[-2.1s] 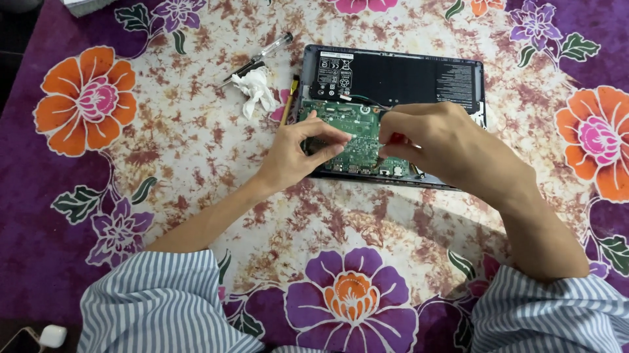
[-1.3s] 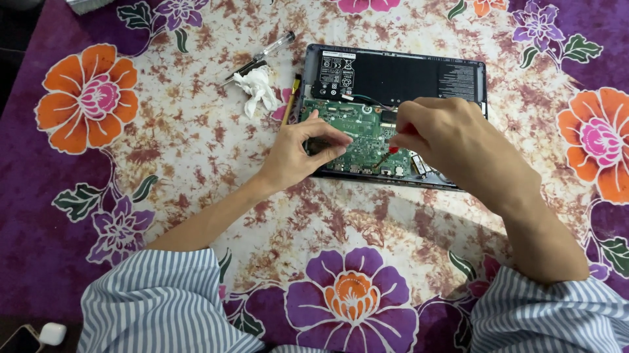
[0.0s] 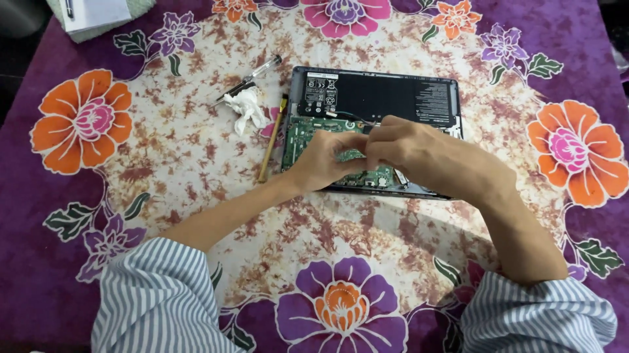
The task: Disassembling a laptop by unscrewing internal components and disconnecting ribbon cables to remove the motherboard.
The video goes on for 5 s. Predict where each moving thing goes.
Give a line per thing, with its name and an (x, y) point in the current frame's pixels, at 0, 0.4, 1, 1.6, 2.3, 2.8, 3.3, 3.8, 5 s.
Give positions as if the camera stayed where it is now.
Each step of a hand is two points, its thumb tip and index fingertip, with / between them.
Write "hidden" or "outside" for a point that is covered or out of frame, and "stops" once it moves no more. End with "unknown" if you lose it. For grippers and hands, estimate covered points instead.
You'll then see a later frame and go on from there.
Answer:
red-handled screwdriver: hidden (377, 137) (380, 148) (376, 144) (379, 146) (378, 150) (375, 148) (382, 144) (381, 148)
right hand: (383, 168)/(370, 171) (376, 147)/(377, 137) (379, 143)/(374, 150) (370, 158)/(362, 140) (373, 156)/(372, 146) (386, 151)/(380, 156) (382, 151)/(374, 151) (370, 156)/(370, 141) (375, 154)/(383, 153)

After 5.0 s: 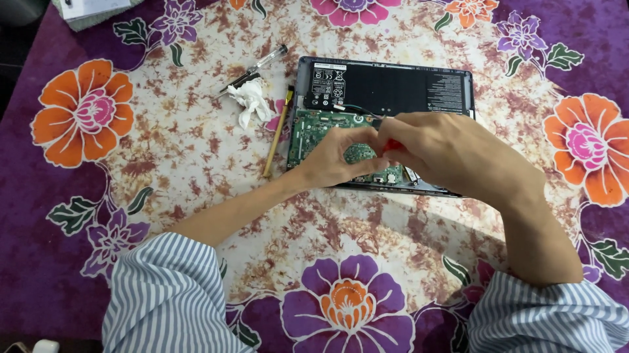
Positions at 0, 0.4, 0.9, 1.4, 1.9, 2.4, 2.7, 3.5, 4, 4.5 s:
red-handled screwdriver: (391, 145) (391, 147) (390, 148) (395, 145) (412, 129) (418, 124) (423, 127) (414, 133) stops
left hand: (386, 168)/(390, 156) (385, 165)/(390, 152) (387, 163)/(391, 155) (387, 167)/(392, 154) (376, 150)/(389, 128) (386, 153)/(386, 132) (383, 144)/(387, 119) (386, 145)/(391, 115) stops
right hand: (385, 152)/(393, 150) (387, 154)/(393, 151) (401, 141)/(396, 150) (387, 161)/(391, 146) (416, 131)/(421, 125) (420, 128)/(428, 119) (423, 129)/(434, 125) (412, 134)/(428, 137) (412, 137)/(431, 143) (409, 138)/(437, 147)

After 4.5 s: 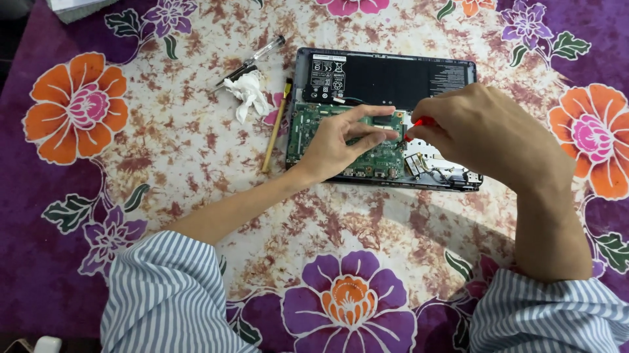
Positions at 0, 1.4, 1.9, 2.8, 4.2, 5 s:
red-handled screwdriver: (416, 126) (421, 124) (420, 133) (425, 118) (421, 120) (420, 124)
left hand: (386, 139)/(395, 111) (388, 140)/(398, 112) (408, 149)/(415, 124) (420, 141)/(420, 131) (419, 146)/(421, 135) (417, 144)/(422, 127)
right hand: (411, 131)/(440, 140) (426, 120)/(428, 128) (422, 136)/(419, 141) (419, 126)/(431, 128) (418, 128)/(432, 135) (431, 122)/(424, 129)

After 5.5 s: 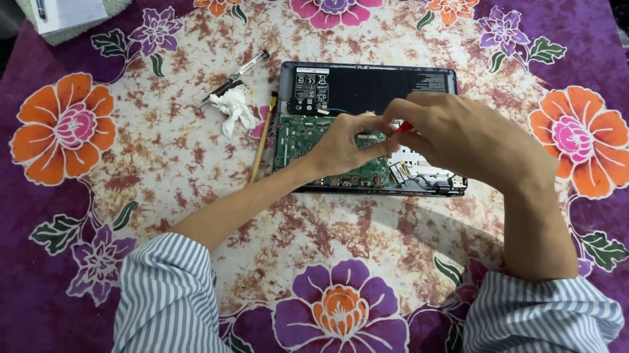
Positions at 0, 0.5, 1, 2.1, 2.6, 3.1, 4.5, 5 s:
right hand: (394, 135)/(387, 126) (420, 128)/(407, 139) (398, 135)/(408, 141) (397, 144)/(403, 147) (418, 134)/(390, 138) (394, 144)/(396, 136) (394, 138)/(398, 133) (425, 127)/(397, 131)

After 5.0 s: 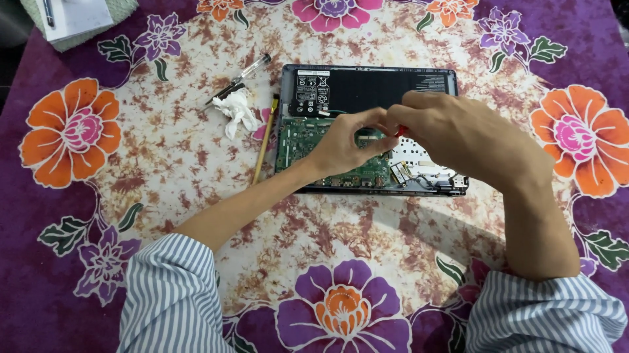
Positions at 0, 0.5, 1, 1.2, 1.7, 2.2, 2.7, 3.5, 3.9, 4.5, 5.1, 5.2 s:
red-handled screwdriver: (401, 130) (403, 123) (398, 131) (398, 128) (402, 130) (403, 128) (401, 130) (426, 119) (418, 121) (383, 102) (227, 140) (231, 141)
left hand: (398, 145)/(399, 134) (399, 148)/(399, 137) (398, 146)/(401, 134) (401, 151)/(397, 141) (398, 145)/(404, 132) (400, 152)/(401, 140) (399, 149)/(397, 133) (395, 137)/(398, 115) (395, 136)/(401, 108) (380, 126)/(387, 99) (249, 144)/(236, 134) (256, 148)/(244, 131)
right hand: (424, 127)/(397, 130) (394, 127)/(411, 129) (427, 122)/(403, 127) (396, 127)/(407, 136) (429, 123)/(405, 129) (393, 131)/(412, 135) (406, 127)/(415, 138) (430, 117)/(443, 117) (418, 123)/(430, 121) (389, 104)/(392, 90) (379, 120)/(372, 73) (379, 119)/(372, 77)

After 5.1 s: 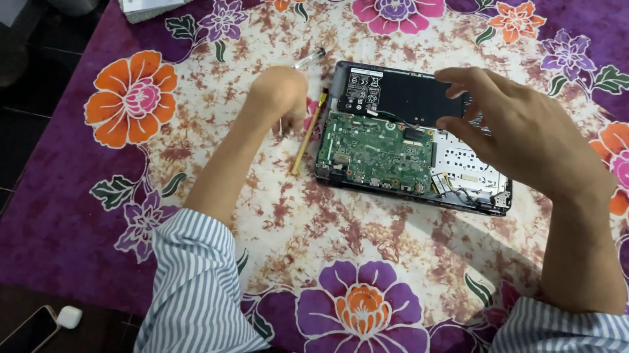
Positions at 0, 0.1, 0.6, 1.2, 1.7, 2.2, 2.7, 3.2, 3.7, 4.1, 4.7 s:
red-handled screwdriver: (282, 125) (284, 126) (287, 135) (293, 124) (298, 113) stops
left hand: (297, 133)/(286, 121) (303, 137)/(292, 119) (303, 138)/(291, 105) (361, 125)/(365, 122) (372, 111)/(365, 116) (360, 140)/(367, 130) (335, 158)/(336, 154) (332, 173)/(328, 165) stops
right hand: (441, 124)/(444, 77) (442, 124)/(442, 81) (445, 129)/(440, 97) (419, 138)/(420, 134) (413, 126)/(416, 110) (381, 154)/(381, 155) (349, 169)/(352, 163) stops

